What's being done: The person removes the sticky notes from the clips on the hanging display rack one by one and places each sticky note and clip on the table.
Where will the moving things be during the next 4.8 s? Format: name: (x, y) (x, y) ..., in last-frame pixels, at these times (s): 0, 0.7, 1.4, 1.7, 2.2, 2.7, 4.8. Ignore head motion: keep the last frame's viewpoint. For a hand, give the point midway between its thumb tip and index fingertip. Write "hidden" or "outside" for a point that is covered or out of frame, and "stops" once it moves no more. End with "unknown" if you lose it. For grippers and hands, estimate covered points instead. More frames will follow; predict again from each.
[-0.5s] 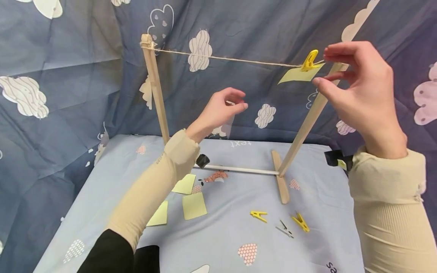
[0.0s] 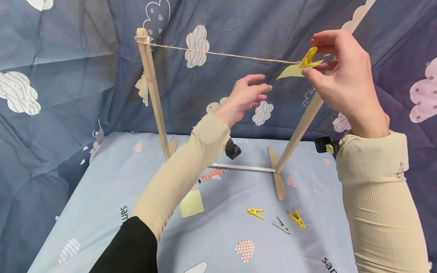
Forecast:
yellow sticky note: (294, 71) (293, 76) (297, 76) (297, 77) (294, 79) (292, 79) (230, 134)
left hand: (276, 82) (299, 78) (299, 77) (298, 78) (295, 80) (291, 82) (230, 134)

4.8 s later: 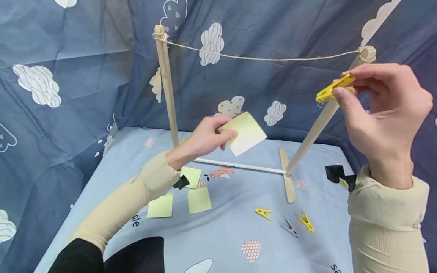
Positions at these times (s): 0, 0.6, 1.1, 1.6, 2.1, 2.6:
yellow sticky note: (244, 133) (203, 167) (194, 196) (185, 223) (183, 229) (182, 228)
yellow plastic clothespin: hidden (327, 126) (308, 159) (288, 191) (270, 226) (267, 234)
left hand: (243, 133) (209, 163) (197, 193) (192, 214) (191, 221) (190, 220)

